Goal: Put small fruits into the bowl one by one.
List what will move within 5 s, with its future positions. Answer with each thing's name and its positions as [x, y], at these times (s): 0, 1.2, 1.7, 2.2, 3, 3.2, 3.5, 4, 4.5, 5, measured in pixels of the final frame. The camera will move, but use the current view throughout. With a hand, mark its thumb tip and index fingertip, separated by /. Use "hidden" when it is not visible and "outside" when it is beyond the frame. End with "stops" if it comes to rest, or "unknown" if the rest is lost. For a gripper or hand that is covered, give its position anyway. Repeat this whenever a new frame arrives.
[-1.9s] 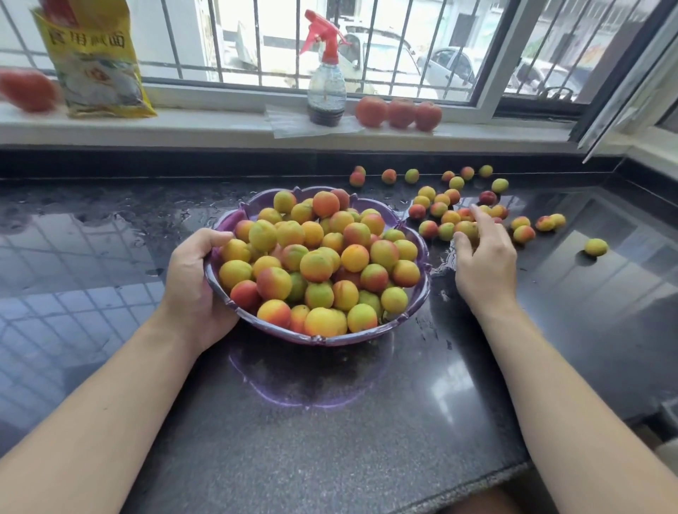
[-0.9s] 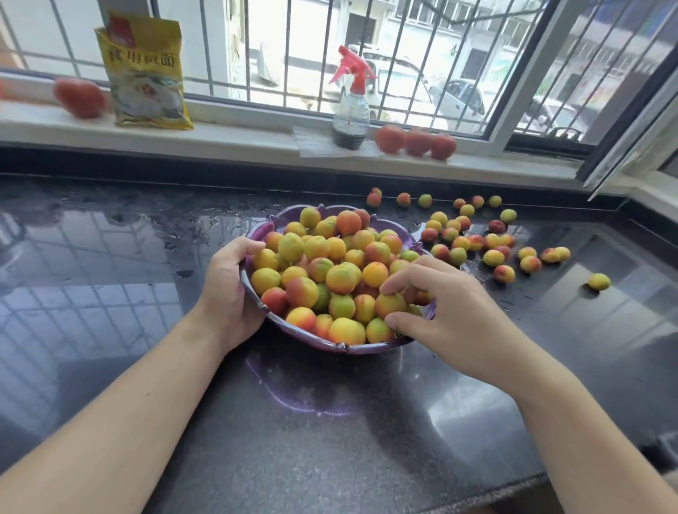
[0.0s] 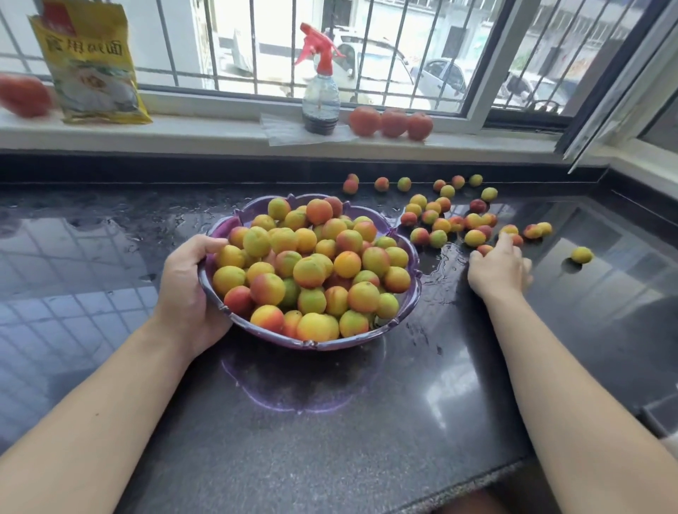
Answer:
yellow-green blushed small plum: [484, 251] [349, 261] [342, 275] stops
dark red and green small plum: [420, 236] [420, 236] [420, 236] [420, 236] [422, 212] [398, 195] [318, 229] [310, 243] stops
right hand: [478, 252]/[499, 240] [344, 265]/[340, 242] [345, 256]/[344, 240] [431, 228]/[443, 220] [420, 219]/[423, 197] [398, 195]/[394, 179] [318, 219]/[309, 216] [312, 220]/[304, 221] [459, 236]/[459, 232] [432, 237]/[447, 234]

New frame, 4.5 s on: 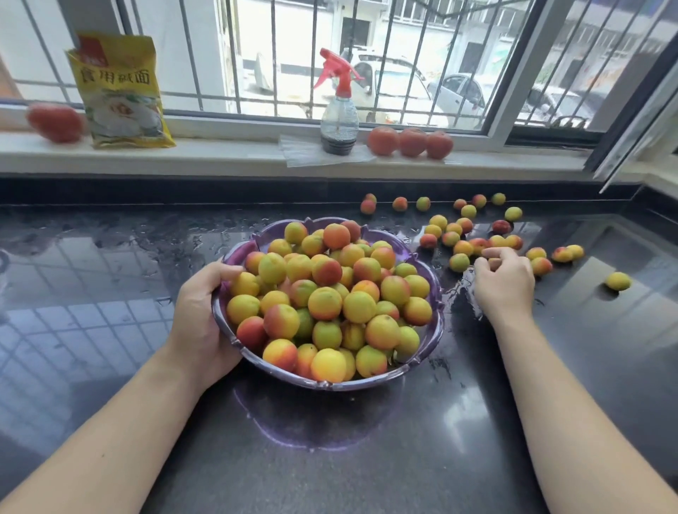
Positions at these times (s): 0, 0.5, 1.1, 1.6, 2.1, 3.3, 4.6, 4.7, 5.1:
green and red small plum: [459, 262] [460, 263] [322, 220] [297, 244] [303, 246] stops
yellow blushed small plum: [495, 264] hidden hidden hidden [497, 259] [476, 238] [329, 242] stops
right hand: [483, 260]/[482, 256] [454, 261]/[470, 258] [326, 225]/[318, 208] [308, 245]/[286, 232] [486, 261]/[478, 250] [473, 236]/[479, 233] [401, 185]/[385, 175] [454, 201]/[437, 194] [432, 252]/[430, 228]

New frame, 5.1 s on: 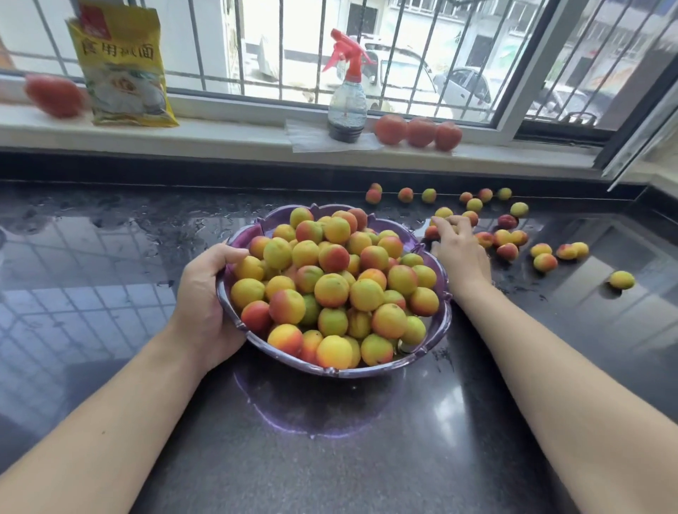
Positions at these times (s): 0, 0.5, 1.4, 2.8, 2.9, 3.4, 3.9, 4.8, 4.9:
red and yellow small plum: [432, 233] [435, 239] [454, 207] [277, 224] [276, 228] [281, 234] stops
red and yellow-green small plum: [373, 196] [373, 196] [373, 196] [373, 196] [373, 196] [373, 196] [371, 196] [405, 175] [397, 191]
left hand: [251, 252]/[291, 249] [251, 249]/[294, 245] [247, 250]/[283, 244] [249, 252]/[276, 238] [250, 252]/[276, 238] [251, 252]/[287, 238] [251, 250]/[289, 237] [249, 249]/[292, 246] [248, 251]/[287, 247]
right hand: [438, 244]/[436, 220] [431, 243]/[439, 235] [449, 222]/[448, 195] [277, 228]/[256, 223] [278, 224]/[255, 227] [386, 163]/[365, 161] [386, 206]/[364, 188] [410, 170]/[399, 169] [400, 187]/[391, 180]

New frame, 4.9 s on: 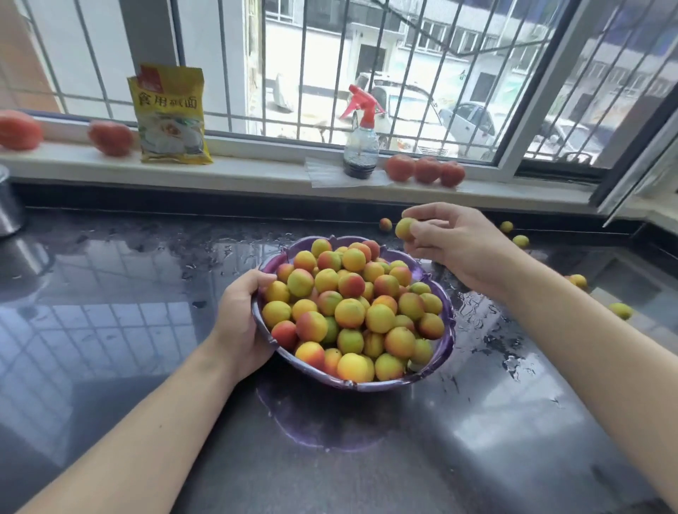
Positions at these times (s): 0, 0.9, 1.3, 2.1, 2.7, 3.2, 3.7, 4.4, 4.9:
red and yellow-green small plum: [407, 228] [309, 290] stops
green and orange small plum: [385, 225] [385, 225] [385, 225] [386, 222] [377, 250] [367, 268] stops
orange-yellow small plum: hidden [468, 272] [468, 272] [468, 272] [468, 272] [468, 272] [468, 272] [475, 269] [385, 276]
left hand: [277, 278]/[309, 274] [267, 266]/[308, 270] [265, 264]/[308, 265] stops
right hand: [410, 225]/[402, 219] [302, 288]/[299, 275] [405, 215]/[397, 214] [384, 225]/[385, 218] [390, 251]/[362, 237] [369, 278]/[360, 257] [485, 275]/[477, 265] [467, 269]/[477, 262] [389, 283]/[371, 259]

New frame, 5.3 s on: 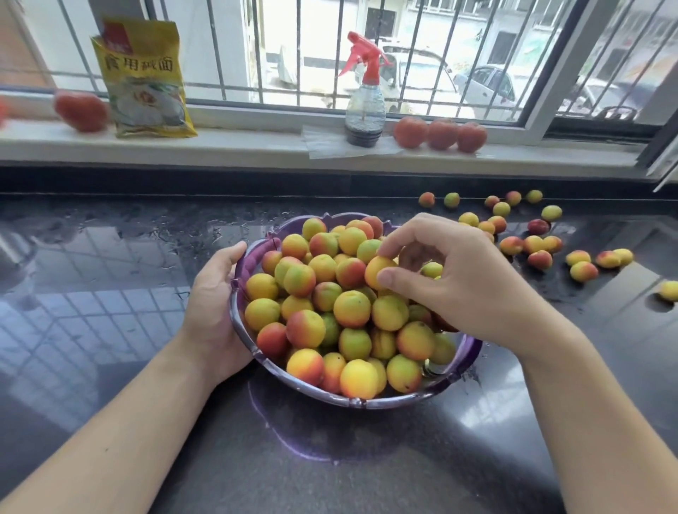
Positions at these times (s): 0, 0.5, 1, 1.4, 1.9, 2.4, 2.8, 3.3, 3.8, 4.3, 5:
yellow small plum: [462, 230] [462, 230] [458, 229] [461, 232] [474, 230] [394, 185] [351, 206] [337, 235] [343, 240] [341, 245] [341, 245]
right hand: [378, 277]/[380, 258] [480, 214]/[472, 219] [455, 236]/[456, 214] [457, 237]/[462, 227] [467, 229]/[475, 222] [394, 187]/[387, 174] [328, 207]/[333, 203] [329, 239]/[322, 222] [327, 242]/[333, 238] [472, 222]/[454, 220] [416, 203]/[429, 197]

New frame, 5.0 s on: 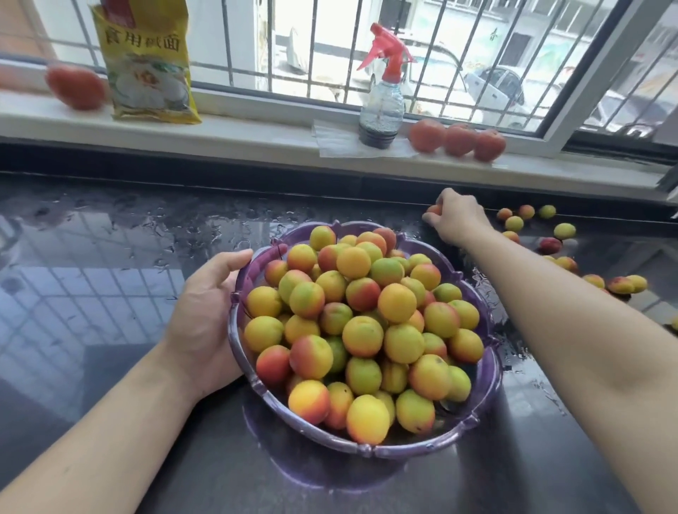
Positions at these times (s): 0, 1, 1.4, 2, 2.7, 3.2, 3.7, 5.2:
red and olive small plum: [434, 211] [409, 242] [400, 247] stops
orange-red small plum: hidden [530, 248] [530, 248] [530, 248] [530, 248] [518, 251] [529, 281] [598, 414]
right hand: [428, 212]/[441, 206] [408, 246]/[408, 227] [407, 254]/[401, 232] [427, 234]/[417, 199] [491, 267]/[499, 243] [487, 254]/[498, 249] [473, 255]/[451, 229] [432, 308]/[435, 311]

